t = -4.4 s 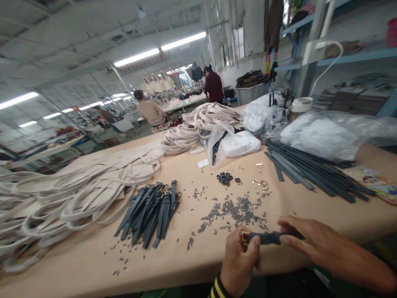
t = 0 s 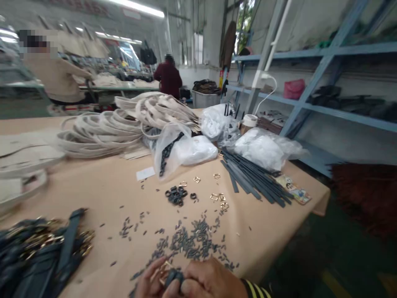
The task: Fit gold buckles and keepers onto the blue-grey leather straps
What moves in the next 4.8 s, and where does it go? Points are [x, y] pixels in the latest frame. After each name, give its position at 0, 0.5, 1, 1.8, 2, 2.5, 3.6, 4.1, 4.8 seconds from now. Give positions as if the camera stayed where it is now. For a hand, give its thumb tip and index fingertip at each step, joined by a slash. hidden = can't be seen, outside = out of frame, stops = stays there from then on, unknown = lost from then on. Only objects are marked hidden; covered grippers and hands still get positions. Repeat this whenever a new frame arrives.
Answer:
blue-grey leather strap: hidden hidden [245, 175] outside outside [221, 291] [237, 240] [230, 244] [234, 258]
blue-grey keeper loop: [194, 197] [194, 197] [194, 197] [194, 197] [194, 197] [194, 197] hidden [215, 236] [223, 253]
right hand: [184, 292]/outside [240, 178]/[241, 178] [241, 180]/[243, 185] outside outside outside [227, 229]/[227, 243] [233, 245]/[236, 257] [239, 262]/[238, 267]

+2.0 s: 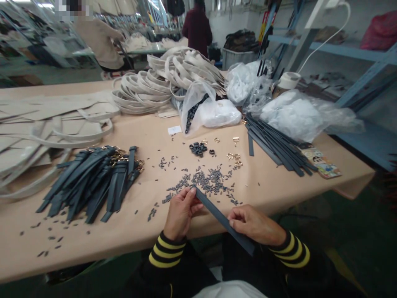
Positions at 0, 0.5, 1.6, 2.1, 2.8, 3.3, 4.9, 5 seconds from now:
blue-grey leather strap: [223, 220] [222, 206] [241, 184] [234, 183] [235, 192] [248, 176] [239, 198] [240, 201]
blue-grey keeper loop: [212, 152] [212, 152] hidden [224, 177] [229, 189] hidden hidden hidden
gold buckle: [204, 142] [204, 142] [204, 142] [204, 142] [204, 142] hidden [228, 205] [229, 207]
left hand: [199, 190]/[198, 194] [218, 197]/[216, 198] [214, 152]/[215, 154] [226, 180]/[223, 179] [231, 183]/[230, 191] [207, 140]/[206, 145] [227, 202]/[228, 209] [229, 202]/[229, 208]
right hand: [231, 224]/[232, 229] [223, 209]/[222, 212] [234, 175]/[233, 184] [237, 184]/[237, 192] [239, 194]/[238, 198] [244, 170]/[242, 179] [229, 205]/[232, 214] [228, 206]/[232, 214]

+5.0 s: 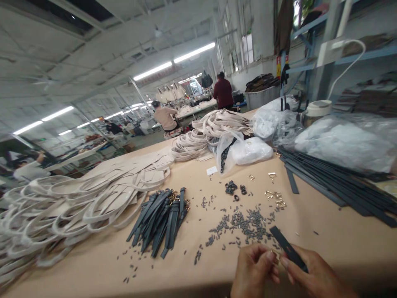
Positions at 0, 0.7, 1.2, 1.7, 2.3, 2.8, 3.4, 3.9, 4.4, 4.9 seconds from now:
blue-grey leather strap: [290, 251] [293, 264] [274, 254] [268, 256] [277, 268] [274, 262] [273, 262] [266, 257] [283, 273] [270, 260]
gold buckle: [277, 257] [271, 241] [285, 263] [279, 262] [283, 265] [287, 266] [287, 268] [278, 259] [274, 253] [257, 244]
left hand: [273, 250]/[276, 260] [269, 241]/[268, 242] [284, 258]/[283, 261] [274, 258]/[279, 269] [288, 271]/[286, 274] [281, 263]/[284, 270] [284, 265]/[281, 270] [275, 260]/[275, 268] [275, 260]/[268, 254] [262, 248]/[260, 255]
right hand: [275, 256]/[284, 270] [300, 265]/[293, 269] [290, 268]/[283, 257] [286, 271]/[278, 271] [293, 272]/[291, 273] [292, 270]/[292, 275] [289, 272]/[292, 277] [279, 264]/[282, 269] [280, 265]/[281, 268] [270, 252]/[271, 261]

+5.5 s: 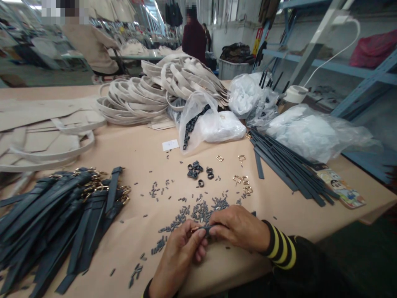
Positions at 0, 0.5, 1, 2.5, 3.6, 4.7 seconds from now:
blue-grey leather strap: [207, 229] [210, 220] [219, 225] [244, 265] [253, 286] [248, 293]
gold buckle: [195, 229] [192, 228] [197, 245] [229, 282] [226, 286] [223, 295]
blue-grey keeper loop: [201, 184] [209, 202] [221, 232] [237, 275] [255, 283] [248, 289]
left hand: [207, 228]/[204, 238] [202, 225]/[202, 235] [208, 242]/[206, 252] [246, 284]/[239, 285] [241, 284]/[232, 291] [242, 292]/outside
right hand: [212, 229]/[215, 231] [196, 187]/[198, 184] [224, 242]/[229, 241] [246, 284]/[238, 277] outside outside

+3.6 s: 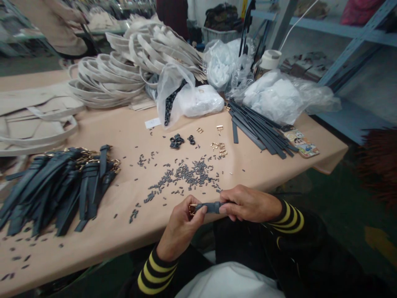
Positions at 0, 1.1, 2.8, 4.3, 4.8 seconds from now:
blue-grey leather strap: [213, 208] [212, 212] [212, 216] [189, 242] [144, 188]
gold buckle: [193, 209] [192, 216] [197, 220] [172, 245] hidden
blue-grey keeper loop: [216, 208] [208, 213] hidden hidden hidden
left hand: [205, 208]/[199, 214] [204, 212]/[203, 219] [204, 214]/[208, 215] unknown
right hand: [221, 211]/[228, 215] [215, 214]/[225, 223] [207, 219]/[216, 226] [200, 244]/[207, 261] [205, 157]/[210, 162]

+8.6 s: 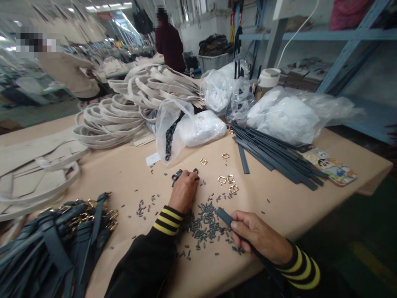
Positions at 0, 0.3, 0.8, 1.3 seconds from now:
blue-grey leather strap: [245, 236] [253, 243] [234, 257] [237, 272]
blue-grey keeper loop: [207, 200] [212, 210] [219, 248] [232, 271]
left hand: [198, 181]/[200, 183] [211, 213]/[210, 213] [220, 256]/[213, 248] [231, 267]/[231, 259]
right hand: [230, 223]/[230, 232] [234, 226]/[234, 234] [240, 262]/[246, 276] [240, 272]/[242, 276]

